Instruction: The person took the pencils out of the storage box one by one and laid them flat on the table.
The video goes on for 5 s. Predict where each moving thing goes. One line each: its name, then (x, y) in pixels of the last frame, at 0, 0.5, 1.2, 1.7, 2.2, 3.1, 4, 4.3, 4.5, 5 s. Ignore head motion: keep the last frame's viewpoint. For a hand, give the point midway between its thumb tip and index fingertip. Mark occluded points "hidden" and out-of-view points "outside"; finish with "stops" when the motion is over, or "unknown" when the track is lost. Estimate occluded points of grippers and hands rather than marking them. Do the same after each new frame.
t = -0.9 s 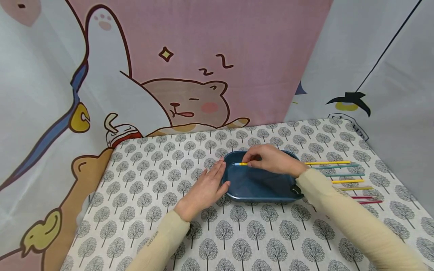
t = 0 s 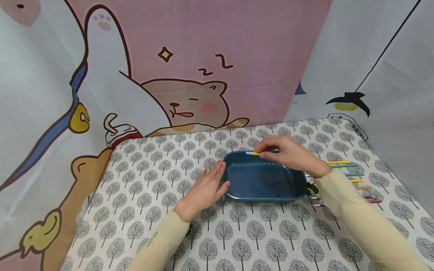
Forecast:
yellow pencil with light blue cap: (256, 154) (269, 150) (291, 149) (305, 147) (309, 148) (302, 154) (303, 158) stops
right hand: (263, 155) (275, 151) (299, 150) (312, 149) (316, 148) (309, 154) (308, 158) stops

